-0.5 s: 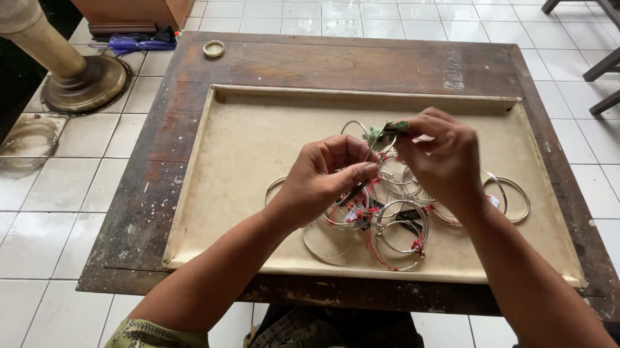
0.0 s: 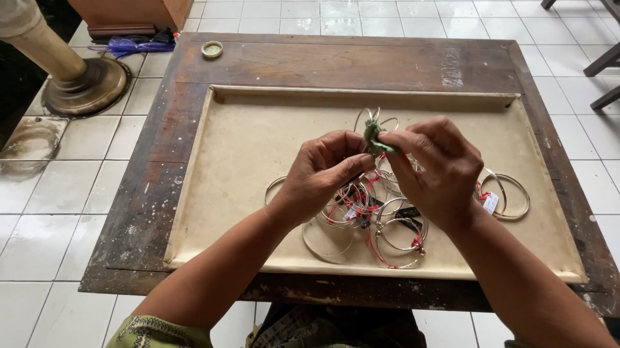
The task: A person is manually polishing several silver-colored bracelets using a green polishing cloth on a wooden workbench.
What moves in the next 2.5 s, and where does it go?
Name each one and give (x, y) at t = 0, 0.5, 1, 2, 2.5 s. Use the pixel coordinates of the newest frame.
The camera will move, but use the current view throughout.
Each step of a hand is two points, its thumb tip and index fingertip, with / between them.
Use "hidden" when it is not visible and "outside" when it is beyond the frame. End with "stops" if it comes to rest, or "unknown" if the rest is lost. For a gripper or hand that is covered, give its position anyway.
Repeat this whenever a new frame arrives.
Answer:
bunch of silver bracelets: (376, 135) (378, 137) (359, 135) (354, 136) (371, 148)
green polishing cloth: (375, 137) (378, 125) (395, 125) (397, 124) (379, 135)
left hand: (373, 157)/(374, 154) (379, 175)/(382, 164) (377, 167)/(382, 160) (378, 172)/(380, 159) (372, 182)/(384, 186)
right hand: (387, 135)/(385, 135) (380, 135)/(379, 132) (403, 124)/(404, 120) (409, 125)/(407, 123) (377, 151)/(362, 145)

